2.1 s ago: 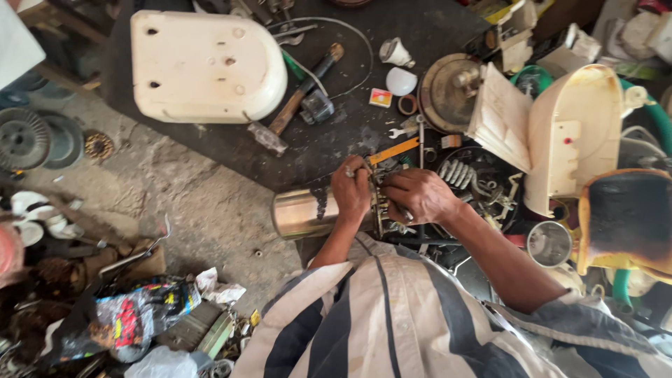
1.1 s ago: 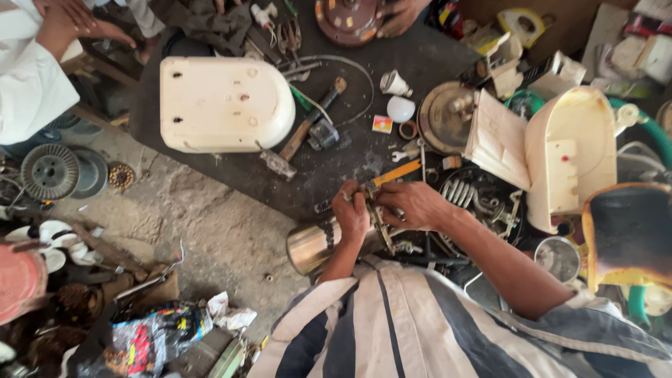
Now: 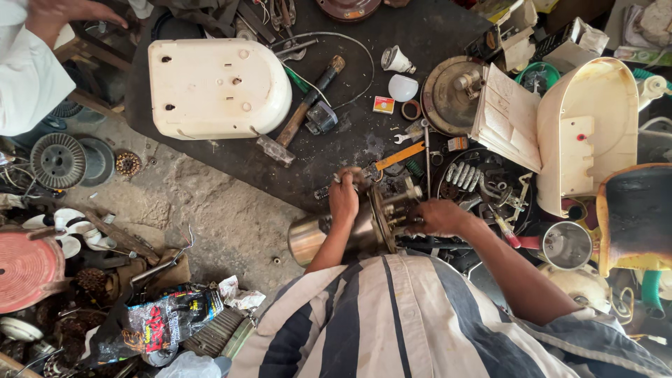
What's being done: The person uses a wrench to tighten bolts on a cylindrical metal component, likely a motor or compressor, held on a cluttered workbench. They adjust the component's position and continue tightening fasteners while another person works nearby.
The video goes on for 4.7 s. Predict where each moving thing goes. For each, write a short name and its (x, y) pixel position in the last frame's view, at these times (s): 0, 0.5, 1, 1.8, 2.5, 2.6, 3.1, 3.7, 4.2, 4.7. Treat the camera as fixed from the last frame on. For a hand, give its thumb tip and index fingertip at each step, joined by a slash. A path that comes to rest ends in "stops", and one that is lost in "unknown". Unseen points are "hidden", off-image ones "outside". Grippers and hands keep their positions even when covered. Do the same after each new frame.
steel cylindrical tank with flange and pipe fittings: (349, 228) (345, 216) (337, 196) (335, 199) (334, 196) stops
left hand: (348, 173)/(359, 170) (320, 182)/(333, 168) (365, 186)/(378, 177) (380, 166)/(381, 155) (379, 162)/(383, 150) (378, 161)/(384, 150) (379, 156)/(380, 144) (382, 154)/(383, 144) (387, 156)/(385, 146) (382, 160)/(380, 156)
right hand: (406, 231)/(410, 224) (395, 218)/(401, 211) (419, 211)/(411, 195) (417, 211)/(410, 195) (428, 200)/(414, 190) (440, 194)/(428, 187) (415, 193)/(414, 187) (397, 195)/(401, 189) (398, 193)/(400, 185) (392, 203)/(389, 187)

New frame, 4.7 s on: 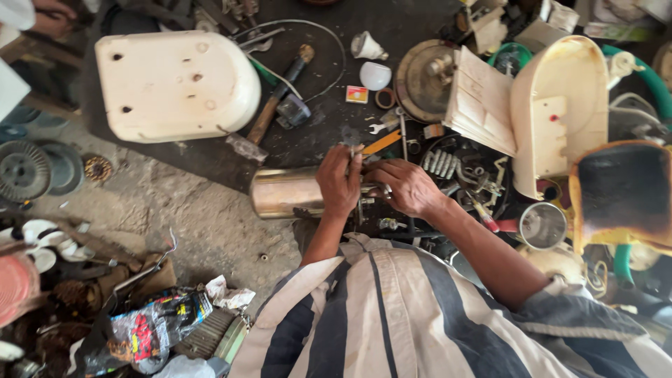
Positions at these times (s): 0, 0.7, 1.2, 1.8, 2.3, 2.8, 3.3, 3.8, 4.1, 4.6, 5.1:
steel cylindrical tank with flange and pipe fittings: (309, 193) (308, 194) (302, 191) (301, 190) (340, 180) (343, 158) (323, 162) (293, 173) (275, 175) (275, 193) (289, 187)
left hand: (358, 152)/(357, 148) (364, 153)/(356, 160) (350, 139)/(347, 139) (343, 140)/(343, 128) (291, 133)/(298, 123) (299, 146)/(295, 145) (281, 168)/(280, 150) (256, 184)/(249, 162) (237, 186)/(235, 169) (242, 219)/(223, 198) (259, 218)/(242, 197)
right hand: (372, 194)/(368, 178) (377, 195)/(376, 178) (422, 146)/(417, 152) (383, 168)/(378, 171) (385, 173)/(392, 166) (328, 157)/(341, 130) (308, 158)/(299, 137) (492, 164)/(505, 148) (502, 194)/(503, 188) (411, 181)/(403, 154) (369, 163)/(356, 134)

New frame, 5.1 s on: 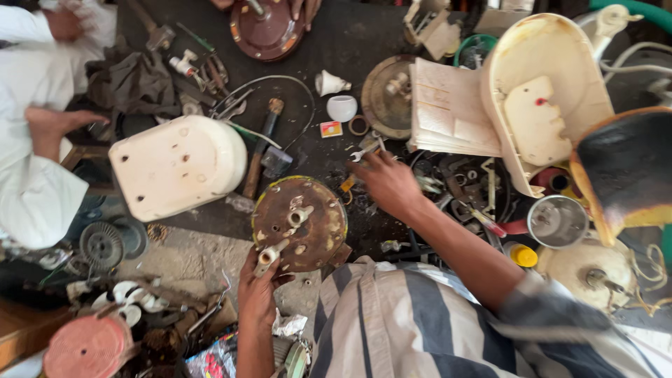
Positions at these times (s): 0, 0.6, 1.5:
left hand: (275, 260)/(259, 242) (273, 254)/(269, 237) (276, 251)/(275, 229)
right hand: (367, 186)/(348, 161) (436, 217)/(437, 194) (427, 188)/(423, 172)

